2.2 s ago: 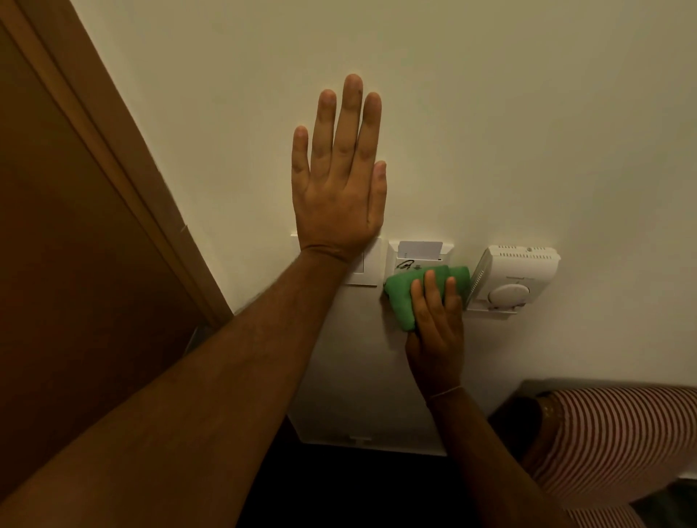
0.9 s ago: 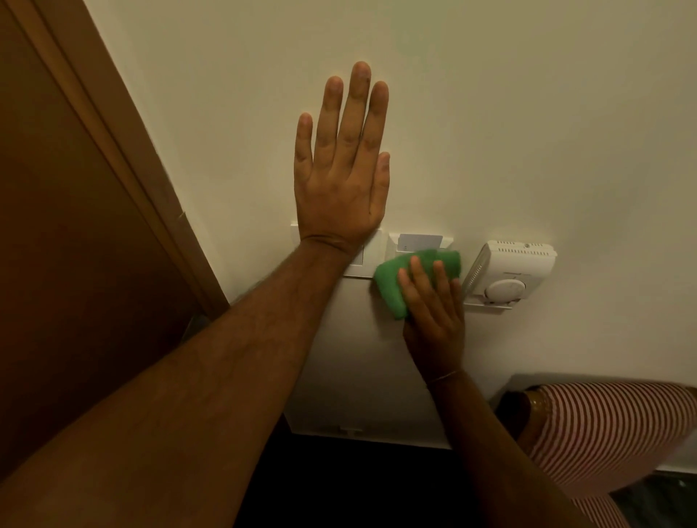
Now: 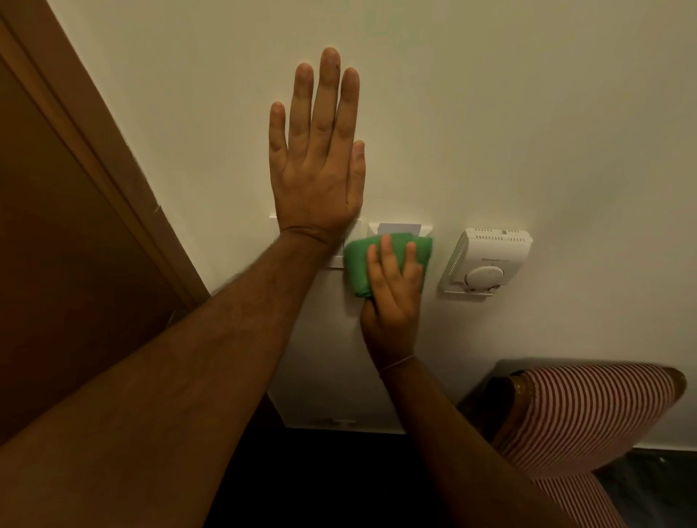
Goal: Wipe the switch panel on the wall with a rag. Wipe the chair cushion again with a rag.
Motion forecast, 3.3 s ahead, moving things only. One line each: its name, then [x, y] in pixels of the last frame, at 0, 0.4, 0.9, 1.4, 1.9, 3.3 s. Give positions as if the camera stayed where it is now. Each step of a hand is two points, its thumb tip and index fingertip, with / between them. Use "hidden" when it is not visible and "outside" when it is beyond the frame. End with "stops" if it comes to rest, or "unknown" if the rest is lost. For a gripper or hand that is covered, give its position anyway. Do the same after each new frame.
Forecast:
green rag: [387, 261] [408, 275] [386, 275] [408, 286] [431, 335] [518, 508]
left hand: [345, 138]/[326, 72] [349, 139]/[327, 76] [353, 141]/[331, 72] [353, 140]/[340, 72] [387, 325]/[370, 274] [480, 509]/[470, 471]
right hand: [386, 281]/[382, 246] [409, 288]/[409, 261] [387, 289]/[378, 262] [405, 308]/[402, 270] [433, 371]/[424, 323] [494, 520]/[514, 495]

